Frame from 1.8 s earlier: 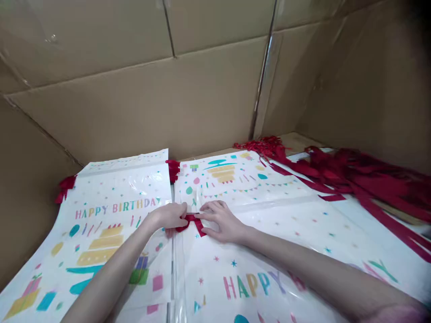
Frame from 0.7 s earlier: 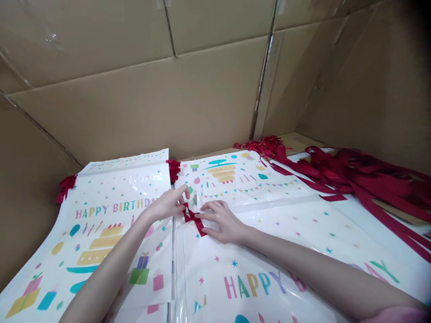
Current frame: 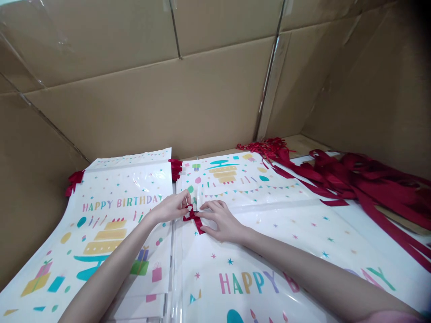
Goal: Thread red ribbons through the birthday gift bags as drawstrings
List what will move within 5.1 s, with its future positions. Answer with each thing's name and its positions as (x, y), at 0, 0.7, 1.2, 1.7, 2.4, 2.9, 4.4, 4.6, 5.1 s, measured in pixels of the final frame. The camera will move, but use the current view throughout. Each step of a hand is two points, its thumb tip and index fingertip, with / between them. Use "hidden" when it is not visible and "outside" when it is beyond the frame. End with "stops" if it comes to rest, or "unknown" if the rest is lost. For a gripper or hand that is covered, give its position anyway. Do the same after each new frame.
white Happy Birthday gift bag: (276, 269) (284, 267) (283, 264) stops
left hand: (186, 210)/(189, 205) (187, 224)/(178, 213) (180, 215)/(177, 207) (183, 212)/(184, 210) (178, 211)/(178, 217) (171, 209)/(170, 212) (190, 210)/(192, 212) (197, 208)/(198, 210) (197, 208)/(196, 209)
right hand: (202, 228)/(195, 216) (202, 229)/(195, 216) (202, 229)/(196, 216) (202, 228)/(195, 216) (202, 228)/(196, 216) (204, 230)/(200, 208) stops

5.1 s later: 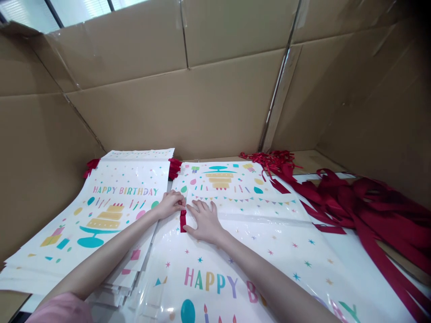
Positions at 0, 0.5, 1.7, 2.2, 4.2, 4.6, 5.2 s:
white Happy Birthday gift bag: (251, 274) (252, 276) (247, 283) (237, 286) (242, 289) (240, 290) (245, 289)
red drawstring ribbon: (182, 219) (183, 220) (179, 221) (170, 225) stops
thin metal threading rod: hidden hidden hidden hidden outside outside (230, 187)
left hand: (185, 206)/(184, 207) (182, 207)/(182, 210) (180, 224)/(188, 202) (173, 227)/(181, 206) (174, 224)/(185, 217) (174, 226)/(185, 212) (174, 230)/(179, 205)
right hand: (184, 227)/(187, 206) (184, 225)/(187, 206) (179, 228)/(184, 204) (183, 234)/(184, 211) outside unknown

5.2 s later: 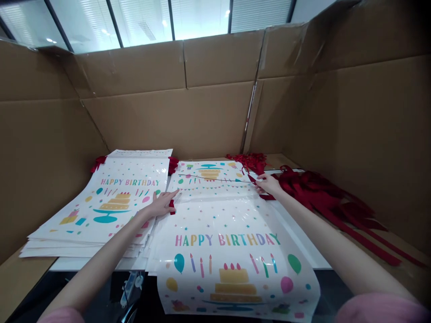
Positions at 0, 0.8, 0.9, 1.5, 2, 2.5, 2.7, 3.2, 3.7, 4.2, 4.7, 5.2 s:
white Happy Birthday gift bag: (228, 245) (222, 240) (222, 238) (222, 235) (223, 236) (222, 236) (223, 236) (223, 235) (223, 238) (227, 242) (226, 244) (224, 245)
left hand: (175, 208)/(179, 190) (176, 208)/(180, 190) (177, 208)/(180, 190) (172, 197)/(171, 199) (171, 196)/(172, 199) (171, 195)/(174, 199) (174, 198)/(179, 201) (172, 198)/(178, 195) (178, 210)/(183, 191) (178, 211)/(182, 194) stops
right hand: (254, 183)/(259, 179) (182, 206)/(172, 207) (181, 206)/(172, 207) (184, 206)/(173, 208) (184, 206)/(173, 208) (184, 207)/(173, 208) (183, 207)/(173, 208) (183, 207)/(174, 208) (183, 207)/(173, 208) (230, 211)/(219, 201) (261, 203)/(255, 199) (267, 198)/(269, 197)

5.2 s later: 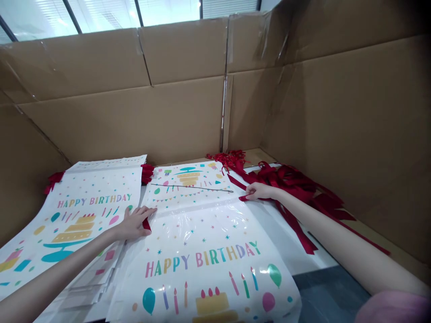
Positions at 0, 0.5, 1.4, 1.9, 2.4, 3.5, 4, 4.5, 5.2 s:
white Happy Birthday gift bag: (204, 261) (203, 261) (204, 260) (204, 260) (204, 260) (205, 260) (204, 260) (204, 261) (194, 262)
left hand: (151, 229)/(157, 209) (152, 229)/(157, 209) (151, 229)/(157, 210) (149, 230)/(157, 210) (149, 230)/(157, 210) (148, 231)/(155, 202) stops
right hand: (246, 200)/(249, 198) (247, 199)/(249, 197) (248, 196)/(251, 195) (251, 196)/(252, 194) (251, 196)/(252, 194) (254, 196)/(253, 194) (252, 197)/(253, 194) (253, 196)/(254, 193) (149, 226)/(139, 224)

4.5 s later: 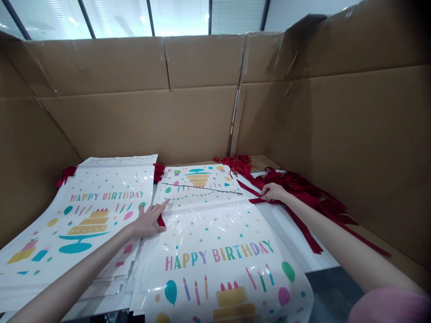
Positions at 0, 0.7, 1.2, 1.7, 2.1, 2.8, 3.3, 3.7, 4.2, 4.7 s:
left hand: (164, 227)/(169, 200) (164, 229)/(167, 199) (165, 229)/(167, 199) (157, 221)/(160, 205) (154, 234)/(162, 229) (156, 235)/(163, 231) (154, 239)/(162, 234) (155, 236)/(162, 233) (155, 233)/(161, 234) (155, 223)/(163, 219)
right hand: (263, 199)/(264, 196) (166, 222)/(156, 220) (165, 222)/(154, 219) (165, 222)/(155, 219) (166, 221)/(157, 220) (166, 221)/(156, 218) (167, 222)/(158, 223) (171, 224)/(159, 228) stops

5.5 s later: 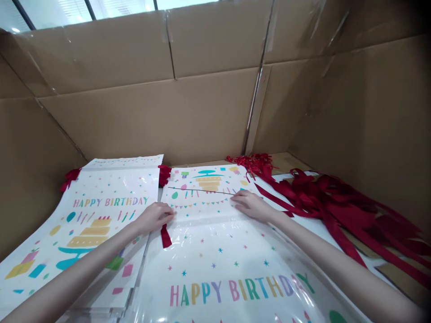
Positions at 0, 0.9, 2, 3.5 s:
white Happy Birthday gift bag: (232, 278) (232, 260) (230, 322) outside
red drawstring ribbon: (166, 237) (166, 235) (138, 285) outside
left hand: (174, 215)/(173, 219) (179, 203)/(178, 204) (159, 238)/(167, 240) (103, 305)/(112, 299)
right hand: (236, 205)/(230, 200) (250, 192)/(247, 191) (254, 221)/(248, 223) (310, 277)/(308, 269)

